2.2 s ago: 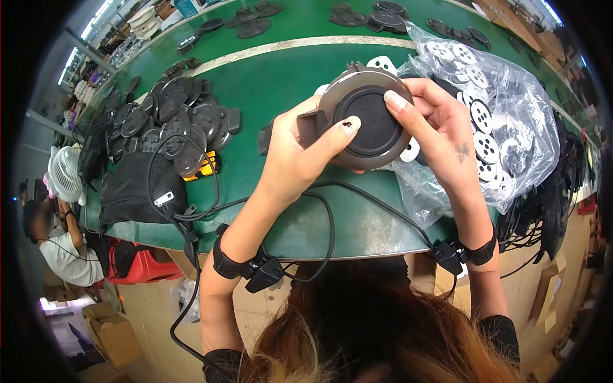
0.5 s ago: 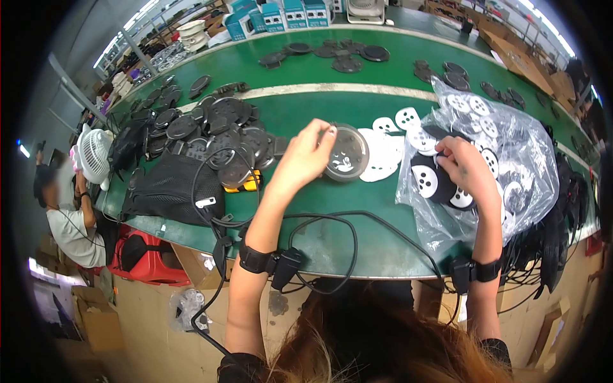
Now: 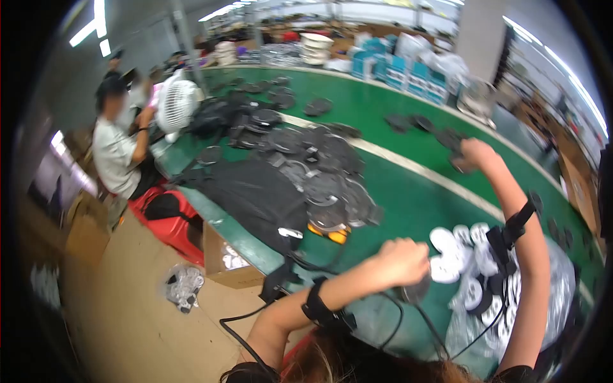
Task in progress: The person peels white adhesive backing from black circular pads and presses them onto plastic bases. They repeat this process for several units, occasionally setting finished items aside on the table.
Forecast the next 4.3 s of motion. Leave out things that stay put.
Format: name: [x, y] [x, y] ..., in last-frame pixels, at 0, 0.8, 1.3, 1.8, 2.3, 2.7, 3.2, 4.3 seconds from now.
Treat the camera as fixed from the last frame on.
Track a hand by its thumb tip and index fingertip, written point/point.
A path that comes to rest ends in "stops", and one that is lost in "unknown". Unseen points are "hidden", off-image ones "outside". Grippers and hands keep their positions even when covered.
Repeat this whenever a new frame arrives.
gray round plastic base: [415, 284] [419, 283] [424, 282] [425, 283] [422, 282] [419, 283] [418, 284] [430, 304]
gray round plastic base: [464, 163] [469, 168] [448, 146] [401, 217] stops
gray round plastic base: [449, 140] [459, 154] [452, 139] [379, 175] [396, 185] [396, 185] [396, 185] hidden
gray round plastic base: [398, 123] [398, 123] [398, 123] [398, 123] [445, 146] [383, 172] [376, 185] [376, 185]
gray round plastic base: [318, 106] [318, 106] [318, 106] [318, 106] [318, 106] [318, 106] [386, 130] [420, 210]
right hand: [456, 168]/[468, 161] [455, 160]/[468, 158] [454, 142]/[457, 149] [399, 164]/[404, 181] [443, 153]/[450, 142] [397, 169]/[404, 176] [388, 143]/[384, 129] [453, 215]/[452, 209]

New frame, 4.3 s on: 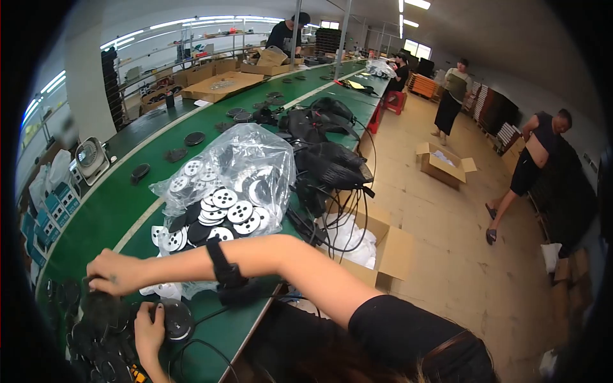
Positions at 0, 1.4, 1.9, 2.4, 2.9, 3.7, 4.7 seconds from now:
gray round plastic base: [175, 320] [129, 264] [124, 266] [139, 287] [174, 339] [160, 338] [167, 326]
gray round plastic base: [102, 305] [107, 291] stops
black circular pad: hidden [196, 246] [193, 265] [179, 241] [139, 272] [167, 246] [130, 274]
white adhesive backing: hidden [196, 246] [193, 265] [179, 241] [139, 272] hidden [130, 274]
left hand: [158, 307]/[154, 309] [138, 284]/[139, 273] [119, 288]/[124, 277] [123, 296]/[115, 278] [153, 301]/[152, 293] [134, 295]/[140, 287] [142, 294]/[141, 290]
right hand: [96, 287]/[97, 282] [169, 287]/[147, 278] [197, 263]/[191, 247] [182, 238]/[184, 233] [146, 261]/[143, 251] [172, 243]/[160, 229] [152, 280]/[145, 272]

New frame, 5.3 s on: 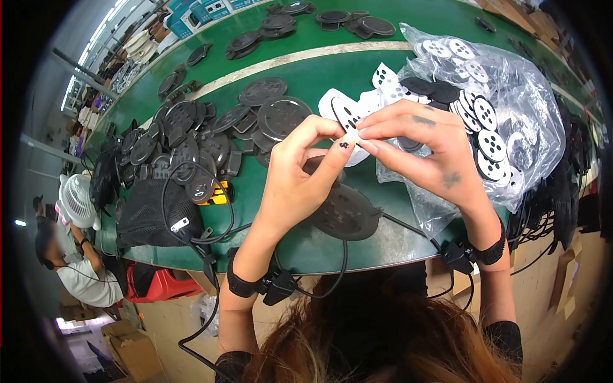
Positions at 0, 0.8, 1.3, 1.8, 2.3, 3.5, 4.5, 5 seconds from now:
gray round plastic base: [341, 210] [340, 210] [357, 210] [352, 196] [305, 191] [331, 187] [342, 202] [334, 129]
black circular pad: [349, 117] [342, 119] [369, 107] [370, 104] [333, 103] [371, 90] [383, 84] [410, 81]
white adhesive backing: [351, 116] [345, 118] [370, 106] [372, 99] [415, 60] hidden hidden hidden
left hand: [348, 143]/[348, 137] [349, 144]/[346, 136] [366, 134]/[359, 127] [357, 124]/[355, 126] [302, 115]/[307, 119] [311, 98]/[329, 96] [338, 123]/[349, 108] [283, 95]/[301, 83]
right hand: [373, 147]/[374, 134] [373, 148]/[370, 136] [389, 141]/[394, 132] [388, 130]/[392, 121] [436, 64]/[431, 62] [401, 91]/[404, 75] [381, 109]/[399, 60] [426, 74]/[411, 63]

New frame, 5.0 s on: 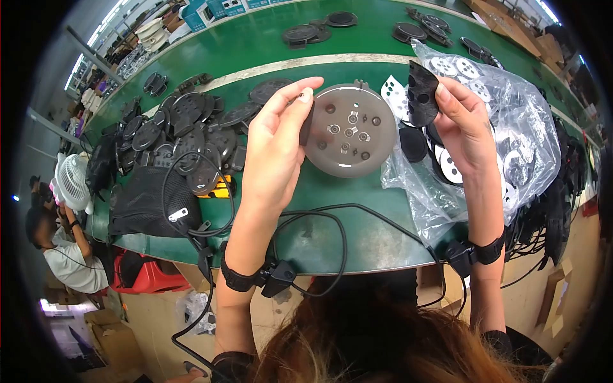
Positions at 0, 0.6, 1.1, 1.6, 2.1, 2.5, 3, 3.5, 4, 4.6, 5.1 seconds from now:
gray round plastic base: [349, 131] [373, 122] [375, 122] [379, 126] [377, 126] [375, 125] [375, 112] [378, 115] [361, 115] [368, 121] [367, 123]
black circular pad: [422, 94] [422, 112] [414, 120] [403, 125] [398, 126] [396, 125] [388, 110] [395, 112] [421, 110] [399, 124] [393, 126]
left hand: [306, 94]/[321, 85] [325, 112]/[334, 100] [344, 125]/[341, 108] [361, 139]/[353, 122] [368, 142]/[358, 125] [353, 134]/[351, 116] [360, 136]/[351, 122] [352, 126]/[346, 115] [321, 110]/[326, 100] [359, 132]/[350, 117] [359, 134]/[355, 117]
right hand: [438, 89]/[424, 77] [440, 105]/[431, 96] [430, 115]/[424, 103] [419, 121]/[416, 110] [409, 123]/[411, 115] [406, 121]/[407, 113] [387, 135]/[403, 95] [409, 112]/[416, 98] [437, 93]/[424, 90] [408, 112]/[408, 105] [402, 118]/[404, 110]

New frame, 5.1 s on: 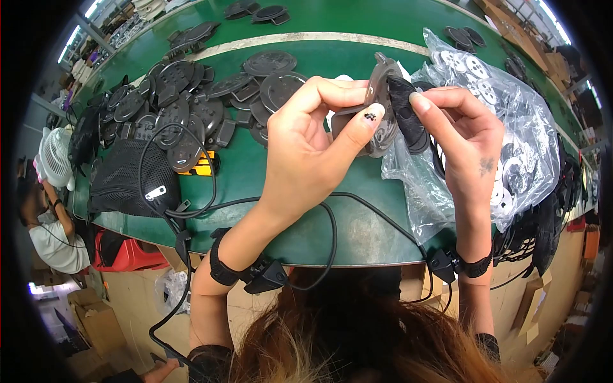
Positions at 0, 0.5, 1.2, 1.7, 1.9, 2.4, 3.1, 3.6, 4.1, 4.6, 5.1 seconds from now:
gray round plastic base: [383, 106] [392, 107] [408, 90] [350, 120] [314, 155] [336, 134] [300, 164] [325, 172] [377, 52] [265, 5] [252, 2]
black circular pad: [408, 114] [418, 116] [423, 93] [319, 135] [269, 186] [311, 152] [259, 205] [282, 221] [388, 29] [259, 1] outside
left hand: [372, 117]/[369, 97] [361, 108]/[364, 93] [338, 86]/[343, 77] [361, 100]/[351, 78] [359, 100]/[352, 82] [379, 130]/[356, 82] [342, 86]/[342, 89] [342, 85]/[349, 95] [303, 79]/[332, 88] [312, 89]/[333, 97] [301, 110]/[277, 72]
right hand: [421, 106]/[422, 97] [416, 106]/[421, 95] [358, 153]/[426, 70] [416, 94]/[420, 70] [412, 90]/[392, 88] [429, 88]/[412, 90] [408, 95]/[397, 126] [404, 107]/[415, 139] [419, 53]/[417, 83] outside/[303, 4] [443, 78]/[448, 79]

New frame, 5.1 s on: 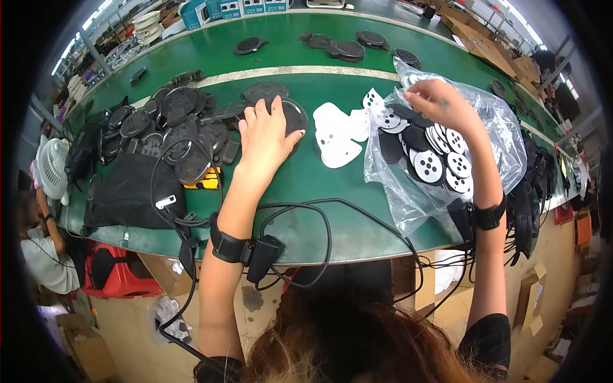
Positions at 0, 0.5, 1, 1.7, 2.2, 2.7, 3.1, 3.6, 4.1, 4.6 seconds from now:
gray round plastic base: [286, 118] [339, 112] [344, 142] [330, 196] [350, 199] [353, 196] [352, 195] [357, 194] [358, 190] [360, 188]
black circular pad with white backing: hidden hidden [428, 127] [409, 92] [374, 124] [364, 123] stops
left hand: [295, 132]/[275, 100] [325, 101]/[324, 102] [305, 85]/[326, 109] [345, 118]/[347, 148] [360, 131]/[366, 139] [356, 136]/[363, 139] [357, 146]/[362, 139] [358, 148]/[364, 133] stops
right hand: [407, 97]/[413, 97] [384, 119]/[371, 109] [414, 142]/[425, 124] [420, 97]/[425, 93] [391, 122]/[396, 111] [378, 144]/[379, 134] [376, 150]/[376, 141] stops

